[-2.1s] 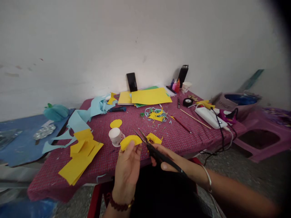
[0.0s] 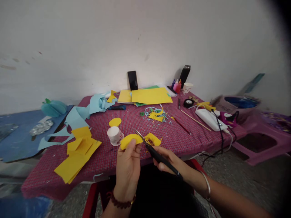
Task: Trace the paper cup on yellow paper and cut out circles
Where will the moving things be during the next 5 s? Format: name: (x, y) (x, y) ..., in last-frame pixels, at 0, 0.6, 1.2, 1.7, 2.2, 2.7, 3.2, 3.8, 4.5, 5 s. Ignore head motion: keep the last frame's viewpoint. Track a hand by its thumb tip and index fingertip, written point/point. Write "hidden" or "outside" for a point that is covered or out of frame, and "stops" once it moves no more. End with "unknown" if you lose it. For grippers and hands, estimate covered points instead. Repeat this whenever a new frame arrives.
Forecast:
black-handled scissors: (157, 155) (157, 155) (156, 154) (159, 154) (160, 152) (160, 152) (171, 134) stops
stack of folded yellow paper circles: (131, 140) (130, 141) (132, 140) (132, 140) (134, 141) (135, 141) (145, 154) (149, 152) (150, 152) (140, 151)
left hand: (134, 139)/(129, 137) (135, 139)/(129, 138) (135, 139)/(130, 138) (136, 140)/(130, 138) (139, 140)/(133, 138) (140, 140)/(134, 139) (151, 156)/(148, 151) (152, 155)/(152, 155) (149, 149)/(149, 151) (141, 146)/(138, 148)
right hand: (158, 168)/(150, 156) (156, 166)/(147, 151) (158, 165)/(149, 157) (161, 166)/(153, 159) (161, 164)/(153, 150) (160, 165)/(153, 153) (178, 140)/(172, 134) (151, 154)/(155, 154) (148, 152)/(154, 154) (183, 141)/(176, 134)

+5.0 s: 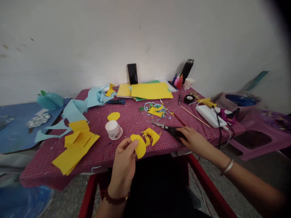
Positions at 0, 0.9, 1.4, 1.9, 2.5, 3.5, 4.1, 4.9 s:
black-handled scissors: (170, 130) (160, 134) (164, 134) (167, 133) (168, 134) (169, 136) (175, 136) (170, 138)
stack of folded yellow paper circles: (139, 146) (140, 127) (143, 124) (149, 124) (150, 126) (151, 128) (149, 130) (151, 133)
left hand: (140, 140)/(137, 142) (142, 123)/(135, 126) (146, 120)/(140, 124) (152, 120)/(145, 123) (152, 121)/(147, 126) (154, 123)/(147, 127) (151, 125)/(144, 128) (155, 129)/(147, 131)
right hand: (182, 136)/(175, 130) (162, 143)/(150, 136) (166, 145)/(154, 138) (166, 141)/(154, 133) (168, 143)/(155, 132) (171, 146)/(157, 136) (178, 147)/(162, 135) (176, 151)/(164, 146)

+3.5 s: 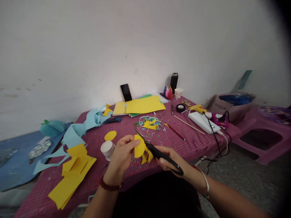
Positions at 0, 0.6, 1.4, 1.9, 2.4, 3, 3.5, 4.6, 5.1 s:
black-handled scissors: (156, 152) (161, 151) (157, 154) (159, 155) (163, 157) (154, 142) (152, 143) (155, 143) (155, 143)
stack of folded yellow paper circles: (140, 146) (138, 148) (139, 151) (140, 152) (141, 154) (152, 152) (149, 158) (138, 156) (131, 158)
left hand: (142, 141)/(136, 145) (140, 143)/(133, 147) (143, 146)/(137, 149) (143, 147)/(138, 146) (146, 149)/(139, 150) (153, 154)/(153, 158) (151, 155)/(147, 160) (137, 148)/(137, 151) (131, 149)/(130, 151)
right hand: (160, 162)/(148, 152) (164, 162)/(152, 151) (164, 167)/(156, 163) (166, 166)/(158, 163) (169, 168)/(156, 157) (160, 149)/(154, 139) (151, 154)/(155, 155) (167, 153)/(158, 145) (167, 152)/(158, 144)

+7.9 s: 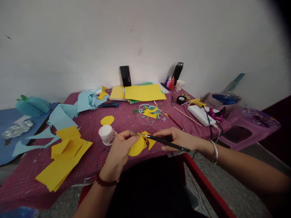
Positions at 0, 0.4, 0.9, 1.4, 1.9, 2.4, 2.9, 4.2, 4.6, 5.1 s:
black-handled scissors: (159, 140) (162, 138) (165, 141) (166, 141) (167, 141) (168, 141) (165, 141) (160, 127) stops
stack of folded yellow paper circles: (137, 145) (137, 147) (139, 145) (141, 144) (142, 144) (143, 144) (143, 144) (130, 144) (128, 139) (130, 139)
left hand: (141, 136)/(138, 137) (139, 137)/(137, 139) (138, 140)/(136, 141) (139, 139)/(141, 141) (140, 139)/(143, 140) (142, 139)/(144, 140) (142, 138)/(141, 140) (125, 136)/(127, 137) (117, 136)/(125, 132) (128, 139)/(128, 135)
right hand: (161, 151)/(149, 140) (163, 149)/(151, 135) (172, 147)/(158, 134) (174, 146)/(160, 136) (177, 145)/(163, 135) (177, 144)/(163, 134) (172, 143)/(160, 136) (134, 148)/(133, 146) (132, 140)/(135, 140) (135, 137)/(137, 139)

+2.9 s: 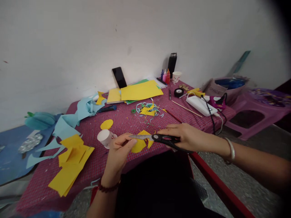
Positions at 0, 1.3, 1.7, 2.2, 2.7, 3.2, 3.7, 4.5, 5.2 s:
black-handled scissors: (161, 139) (153, 123) stops
stack of folded yellow paper circles: (138, 145) (126, 146) (125, 142) (127, 141) (107, 126) (93, 113) (89, 120) (73, 131) (85, 119)
single yellow paper circle: (107, 125) (107, 125) (107, 125) (107, 125) (107, 125) (107, 125) (106, 125) (107, 126) (97, 110)
left hand: (136, 140)/(135, 141) (122, 138)/(123, 140) (113, 140)/(121, 135) (123, 142)/(123, 137) (104, 119)/(105, 119) (95, 110)/(93, 111) (91, 121)/(92, 118) (68, 120)/(82, 123) (91, 111)/(90, 113)
right hand: (167, 141)/(155, 134) (129, 150)/(129, 147) (128, 142)/(132, 141) (131, 139)/(134, 140) (114, 125)/(117, 127) (109, 116)/(105, 116) (109, 129)/(107, 127) (108, 126)/(104, 126) (94, 110)/(95, 110)

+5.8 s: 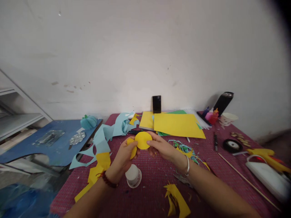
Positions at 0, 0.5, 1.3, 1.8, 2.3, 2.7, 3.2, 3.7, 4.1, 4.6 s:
stack of folded yellow paper circles: (131, 147) (132, 146) (134, 146) (140, 147) (140, 147) (139, 145) (138, 145) (142, 149) (142, 150) (153, 169)
single yellow paper circle: (143, 140) (144, 141) (150, 144) (153, 144) (153, 142) (151, 144) (150, 144) (150, 148) (150, 150) (166, 163)
left hand: (140, 142)/(137, 140) (142, 143)/(138, 140) (145, 145)/(141, 144) (151, 148)/(148, 147) (151, 146)/(148, 140) (150, 145)/(145, 146) (148, 144)/(147, 145) (150, 148)/(148, 159) (150, 149)/(147, 160) (163, 167)/(160, 178)
right hand: (145, 141)/(142, 137) (146, 141)/(144, 138) (151, 143)/(151, 144) (158, 149)/(157, 142) (159, 145)/(161, 147) (157, 144)/(158, 147) (155, 144)/(157, 146) (154, 144)/(155, 147) (154, 147)/(154, 150) (162, 157)/(165, 160)

